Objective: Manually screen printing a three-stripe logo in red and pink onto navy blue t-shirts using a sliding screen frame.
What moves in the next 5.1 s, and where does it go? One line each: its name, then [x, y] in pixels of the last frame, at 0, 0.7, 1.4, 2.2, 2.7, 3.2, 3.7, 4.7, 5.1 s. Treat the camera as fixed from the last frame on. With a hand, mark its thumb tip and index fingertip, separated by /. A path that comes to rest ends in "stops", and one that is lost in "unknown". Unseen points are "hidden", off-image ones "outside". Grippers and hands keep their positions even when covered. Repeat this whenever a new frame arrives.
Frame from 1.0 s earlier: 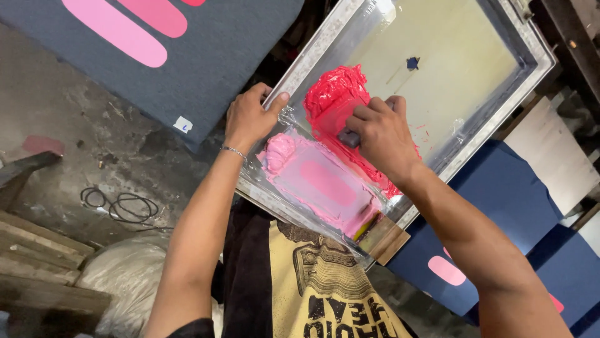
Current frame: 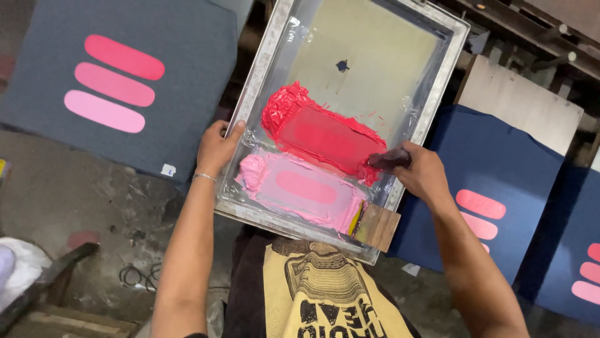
metal screen printing frame: [339, 120] [345, 119] [351, 128] [323, 120] [317, 110] [318, 112] [326, 108] stops
dark brown squeegee: [389, 160] [414, 170] [414, 170] [414, 170] [414, 170] [387, 148] [271, 111] [316, 139] [352, 152]
left hand: [243, 122]/[234, 129] [229, 140]/[228, 154] [228, 147]/[224, 167] [209, 143]/[212, 155] [211, 141]/[207, 151] [215, 152]/[211, 152] [224, 147]/[217, 148] [223, 147]/[216, 148] [223, 142]/[217, 144]
right hand: [396, 167]/[396, 158] [423, 213]/[398, 206] [444, 247]/[405, 218] [417, 230]/[386, 207] [402, 225]/[379, 204] [378, 164]/[398, 161] [302, 125]/[288, 125] [326, 146]/[330, 151] [362, 154]/[362, 155]

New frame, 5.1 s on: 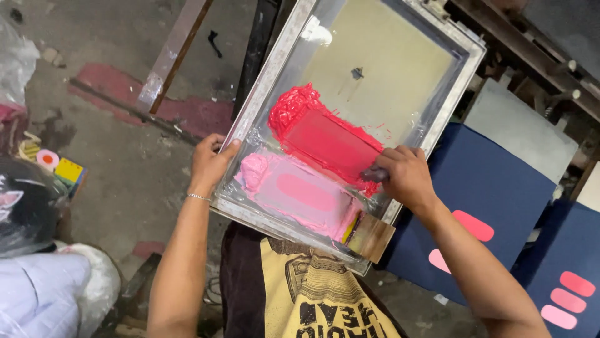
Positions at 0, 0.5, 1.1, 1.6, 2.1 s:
metal screen printing frame: [347, 122] [342, 121] [340, 121] [341, 123] [331, 121]
dark brown squeegee: [379, 173] [407, 181] [400, 184] stops
light wooden squeegee with yellow blade: [368, 237] [368, 237] [369, 235] [291, 205] [285, 197]
right hand: [383, 172]/[383, 174] [401, 181]/[418, 175] [375, 236]/[389, 236] [301, 202]/[285, 204] [285, 193]/[287, 198]

